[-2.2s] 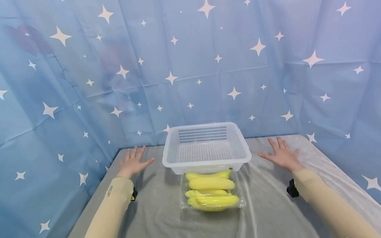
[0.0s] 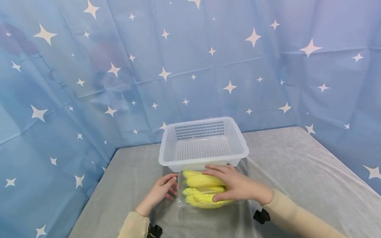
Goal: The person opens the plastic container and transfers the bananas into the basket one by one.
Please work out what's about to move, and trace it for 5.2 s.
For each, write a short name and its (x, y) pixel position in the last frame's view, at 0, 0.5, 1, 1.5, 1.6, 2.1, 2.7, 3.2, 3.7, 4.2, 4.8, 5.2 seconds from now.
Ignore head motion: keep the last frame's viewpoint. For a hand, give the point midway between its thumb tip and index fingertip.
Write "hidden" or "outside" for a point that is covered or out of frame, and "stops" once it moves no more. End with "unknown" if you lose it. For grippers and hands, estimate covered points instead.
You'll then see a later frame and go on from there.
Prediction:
left hand: (182, 177) (183, 179) (183, 181) (183, 181) (183, 181) (184, 182) (184, 182) (182, 180) (183, 181) (183, 182) (185, 184) (186, 184)
right hand: (212, 186) (204, 193) unknown

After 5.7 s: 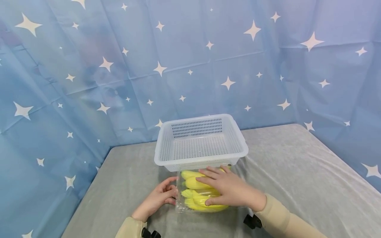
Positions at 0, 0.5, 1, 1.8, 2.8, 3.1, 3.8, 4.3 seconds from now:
left hand: (183, 184) (183, 184) (183, 184) (183, 185) (187, 185) (187, 186) (187, 188) (188, 190)
right hand: (205, 191) (207, 199) (210, 194) (221, 184) (223, 181) (224, 179) (226, 174) (229, 168)

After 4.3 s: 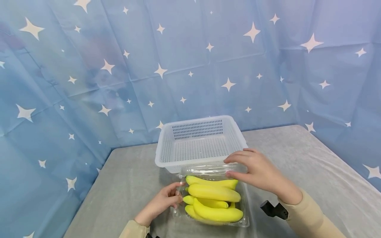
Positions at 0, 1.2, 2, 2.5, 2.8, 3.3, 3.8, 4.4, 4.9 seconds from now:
right hand: (230, 170) (238, 158) (244, 158) (247, 160) (249, 162) (254, 165) (259, 169) (267, 173) (269, 173)

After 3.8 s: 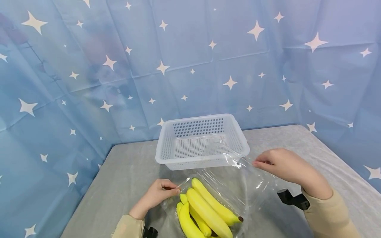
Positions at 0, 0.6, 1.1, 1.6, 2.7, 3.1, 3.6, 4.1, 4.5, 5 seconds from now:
left hand: (184, 192) (183, 192) (183, 191) (183, 191) (181, 187) (177, 188) (173, 190) (170, 189) (172, 184) (172, 182)
right hand: (259, 168) (267, 172) (269, 172) (253, 163) (261, 178) (265, 186) (266, 188) (261, 182) stops

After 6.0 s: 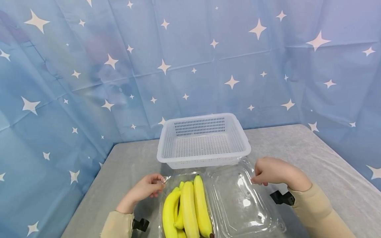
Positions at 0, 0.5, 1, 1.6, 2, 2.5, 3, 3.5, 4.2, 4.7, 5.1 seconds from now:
left hand: (169, 186) (170, 181) (170, 179) (169, 177) (170, 175) (170, 173) (170, 174) stops
right hand: (263, 184) (262, 185) (262, 185) (260, 186) (259, 185) (258, 186) (255, 188) (255, 188) (250, 184) (221, 184) (204, 188)

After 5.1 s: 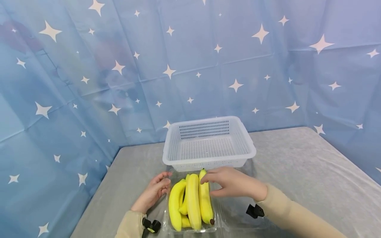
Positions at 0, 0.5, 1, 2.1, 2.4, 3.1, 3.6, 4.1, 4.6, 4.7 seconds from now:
right hand: (210, 190) (196, 202) (196, 206) (199, 203) (199, 204) (201, 204) (200, 206) (201, 209) (203, 206) (203, 207)

